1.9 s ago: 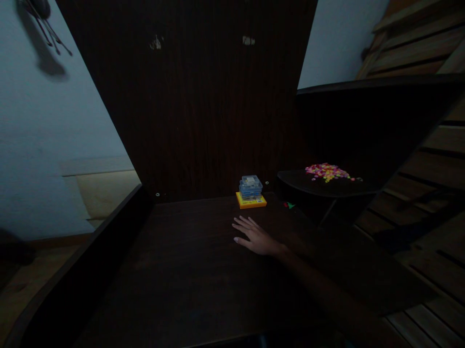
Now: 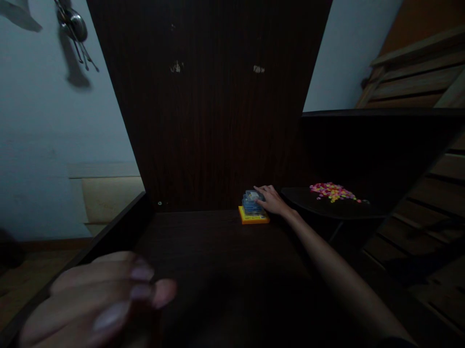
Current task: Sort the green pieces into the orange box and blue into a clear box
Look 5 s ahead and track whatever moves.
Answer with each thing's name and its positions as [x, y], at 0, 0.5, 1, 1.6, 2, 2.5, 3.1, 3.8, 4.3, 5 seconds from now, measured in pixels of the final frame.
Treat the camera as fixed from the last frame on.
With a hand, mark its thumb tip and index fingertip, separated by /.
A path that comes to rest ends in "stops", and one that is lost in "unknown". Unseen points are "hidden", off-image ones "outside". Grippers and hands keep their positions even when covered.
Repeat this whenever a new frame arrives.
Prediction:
small clear plastic box with white label: [253, 195] [254, 196] [227, 237] [203, 237] [202, 232] [180, 223] [173, 221] [171, 219] [158, 222] [154, 223]
bright yellow small pieces: hidden hidden hidden hidden [201, 235] [184, 231] [179, 230] [175, 229] hidden hidden
right hand: [255, 200]/[252, 188] [256, 199]/[254, 193] [231, 247]/[224, 232] [209, 245]/[205, 236] [206, 224]/[205, 223] [194, 216]/[193, 217] [180, 237]/[173, 228] [179, 237]/[173, 227] [166, 245]/[166, 232] [167, 245]/[165, 238]

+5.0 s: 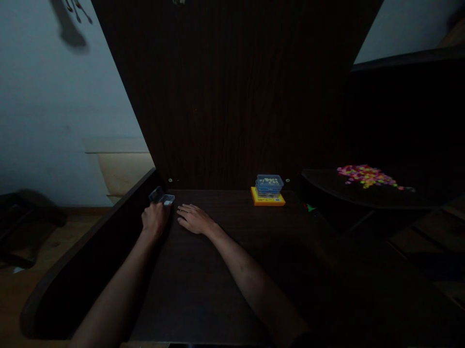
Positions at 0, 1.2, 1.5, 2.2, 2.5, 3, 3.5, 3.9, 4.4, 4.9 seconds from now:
clear hinged plastic box: [270, 181] [270, 181] [268, 181] [269, 182] [270, 180] [220, 209] [212, 208] [213, 209] [212, 211] [217, 212]
pale yellow small pieces: [270, 181] [270, 181] [268, 181] [270, 182] [270, 181] [222, 207] [210, 207] [210, 209] [209, 210] [217, 210]
left hand: [169, 204]/[163, 210] [190, 213]/[193, 207] [190, 212]/[192, 208] [190, 212]/[191, 198] [195, 212]/[196, 199] [219, 219]/[210, 198] [215, 215]/[209, 200] [214, 215]/[209, 202] [214, 216]/[209, 203] [214, 221]/[212, 201]
right hand: [178, 220]/[176, 214] [226, 202]/[216, 195] [273, 187]/[266, 175] [271, 189]/[269, 179] [269, 187]/[272, 174] [224, 218]/[219, 203] [217, 217]/[210, 212] [218, 214]/[214, 211] [216, 217]/[213, 214] [223, 204]/[219, 204]

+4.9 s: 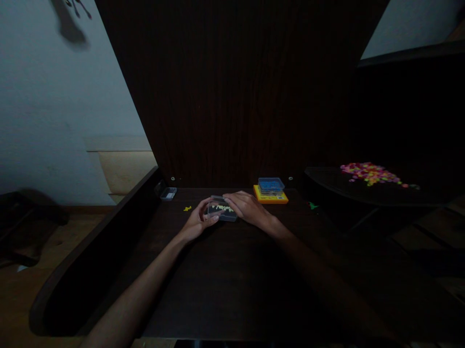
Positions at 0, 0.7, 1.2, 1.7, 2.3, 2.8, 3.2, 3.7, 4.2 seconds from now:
clear hinged plastic box: [222, 210] [211, 205] [183, 195] [184, 199] [185, 200] [176, 197] [160, 200] [161, 206] [157, 208]
pale yellow small pieces: [222, 208] [218, 208] [184, 199] [189, 206] stops
left hand: [218, 219]/[215, 199] [208, 217]/[204, 188] [180, 208]/[183, 186] [178, 210]/[190, 190] [176, 211]/[194, 192] [174, 209]/[183, 187] [167, 209]/[156, 208] [166, 215]/[155, 218] [183, 206]/[181, 201]
right hand: [227, 202]/[222, 202] [217, 179]/[216, 185] [199, 196]/[196, 191] [190, 209]/[187, 197] [189, 212]/[186, 204] [186, 214]/[184, 204] [185, 214]/[180, 208] [184, 214]/[181, 207] [190, 197]/[184, 200]

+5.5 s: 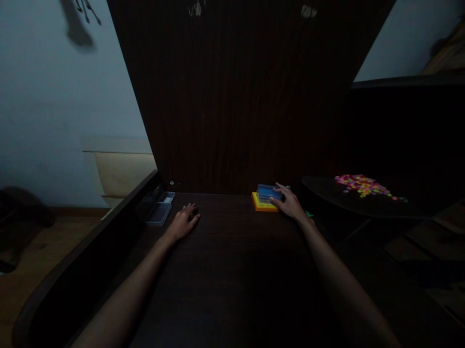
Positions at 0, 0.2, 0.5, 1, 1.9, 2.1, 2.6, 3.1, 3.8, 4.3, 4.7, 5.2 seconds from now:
clear hinged plastic box: [270, 191] [271, 192] [261, 190] [220, 210] [220, 215] [220, 214] [219, 218] [226, 220] [173, 198] [183, 203] stops
blue small pieces: [270, 192] [271, 193] [261, 191] [221, 211] [218, 217] [217, 216] [217, 220] [225, 225] [173, 204] [182, 209] [188, 211] [190, 212]
left hand: [199, 215]/[199, 208] [200, 215]/[199, 208] [200, 212]/[200, 208] [219, 224]/[210, 198] [220, 226]/[214, 205] [220, 226]/[215, 205] [219, 229]/[214, 206] [216, 233]/[218, 206] [171, 211]/[171, 187] [177, 216]/[186, 194] [177, 215]/[189, 195] [176, 215]/[191, 195]
right hand: [271, 198]/[272, 191] [271, 198]/[273, 189] [261, 196]/[263, 186] [225, 220]/[220, 206] [226, 223]/[222, 214] [225, 223]/[220, 214] [223, 224]/[218, 212] [234, 192]/[233, 192] [193, 204]/[188, 203] [189, 212]/[184, 202] [189, 213]/[184, 205] [185, 215]/[185, 205]

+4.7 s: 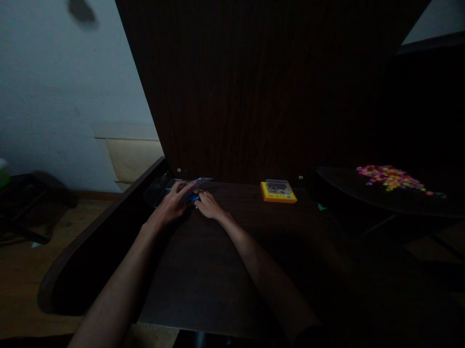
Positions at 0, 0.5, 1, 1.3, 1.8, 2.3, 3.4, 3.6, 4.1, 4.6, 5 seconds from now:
left hand: [183, 202]/[196, 182] [183, 201]/[198, 182] [183, 201]/[197, 182] [184, 197]/[188, 176] [188, 189]/[174, 174] [191, 199]/[192, 198] [203, 203]/[203, 194] [203, 202]/[204, 197] stops
right hand: [195, 201]/[191, 192] [192, 202]/[191, 193] [192, 204]/[189, 196] [193, 201]/[190, 190] [203, 190]/[201, 192] [201, 191]/[199, 193] [217, 208]/[206, 203] [243, 207]/[234, 207] [283, 195]/[282, 184] [279, 195]/[282, 184] [278, 197]/[280, 189]

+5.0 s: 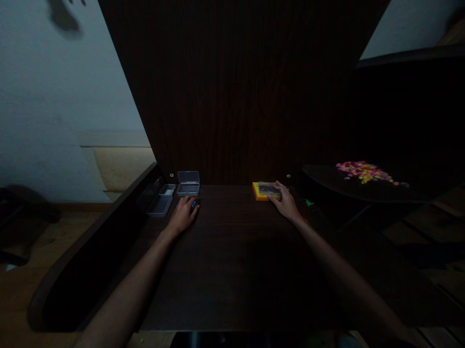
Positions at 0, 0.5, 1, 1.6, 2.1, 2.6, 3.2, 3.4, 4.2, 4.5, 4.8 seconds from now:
clear hinged plastic box: [270, 189] [250, 199] [229, 219] [228, 220] [226, 218] [226, 219] [224, 217] [221, 213] [200, 202] stops
left hand: [198, 206]/[200, 202] [221, 218]/[217, 196] [233, 232]/[228, 208] [235, 234]/[230, 209] [233, 232]/[227, 209] [234, 232]/[228, 210] [232, 230]/[226, 208] [230, 226]/[223, 205] [209, 210]/[204, 193] stops
right hand: [269, 195]/[271, 188] [251, 209]/[254, 200] [236, 229]/[230, 216] [237, 228]/[228, 220] [235, 231]/[227, 220] [236, 234]/[228, 223] [235, 229]/[227, 221] [232, 225]/[225, 216] [208, 205]/[208, 203] stops

